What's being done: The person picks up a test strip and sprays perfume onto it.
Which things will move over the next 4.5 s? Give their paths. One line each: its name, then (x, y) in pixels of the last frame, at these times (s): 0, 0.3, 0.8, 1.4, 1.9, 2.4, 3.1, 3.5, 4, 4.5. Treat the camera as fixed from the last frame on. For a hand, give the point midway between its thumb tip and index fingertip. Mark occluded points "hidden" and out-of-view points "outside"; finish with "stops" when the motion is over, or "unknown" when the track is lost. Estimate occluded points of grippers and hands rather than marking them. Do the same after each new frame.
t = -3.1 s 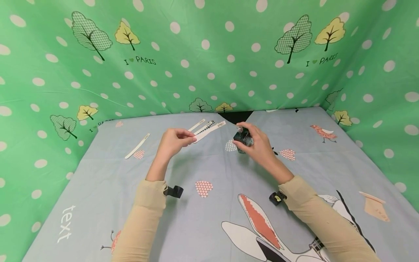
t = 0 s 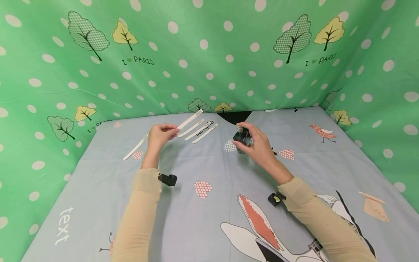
white paper test strip: (189, 120) (189, 120) (188, 123) (185, 123) (184, 125) stops
left hand: (174, 129) (173, 128) (171, 128) (169, 128) (168, 129) (165, 130) (158, 131) (154, 132) (148, 131) (141, 133)

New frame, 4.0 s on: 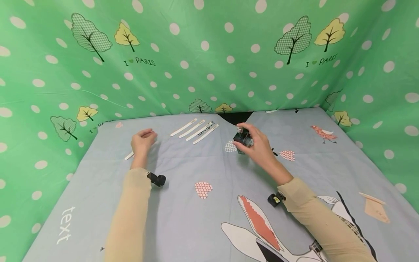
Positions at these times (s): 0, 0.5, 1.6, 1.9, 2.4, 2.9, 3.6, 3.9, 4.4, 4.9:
white paper test strip: (129, 156) (129, 156) (129, 156) (129, 156) (139, 147) (138, 147) (143, 146) (144, 145) (148, 142) (153, 140)
left hand: (149, 131) (142, 133) (123, 143) (121, 146) (122, 152) (126, 157) (125, 157) (126, 155) (129, 152) (135, 148)

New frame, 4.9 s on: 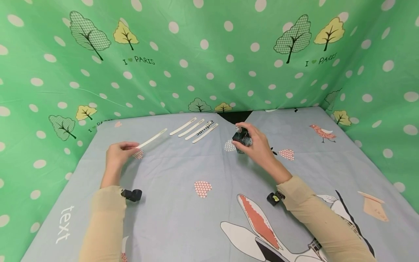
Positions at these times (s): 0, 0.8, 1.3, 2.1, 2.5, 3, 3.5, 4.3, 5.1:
white paper test strip: (152, 139) (161, 137) (167, 135) (175, 133) (180, 132) (185, 132) (191, 131) (203, 131) (206, 132)
left hand: (134, 148) (142, 144) (148, 142) (158, 139) (162, 137) (167, 136) (172, 135) (184, 135) (187, 136)

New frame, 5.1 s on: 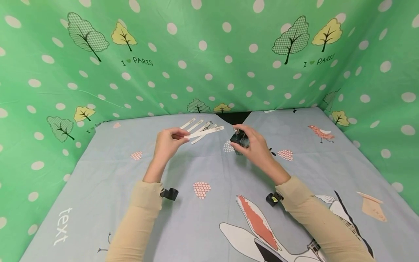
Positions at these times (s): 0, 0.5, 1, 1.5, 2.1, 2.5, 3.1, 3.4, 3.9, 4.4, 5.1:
white paper test strip: (205, 132) (200, 129) (192, 121) (184, 115) (179, 114) (176, 115) (174, 118) (173, 120) (173, 126) stops
left hand: (186, 137) (181, 133) (173, 126) (166, 121) (162, 120) (160, 120) (158, 124) (158, 126) (159, 131) (157, 132) (153, 133)
right hand: (230, 135) (231, 135) (231, 134) (232, 134) (233, 134) (233, 134) (234, 134) (235, 135) (236, 135) (238, 135) (241, 139)

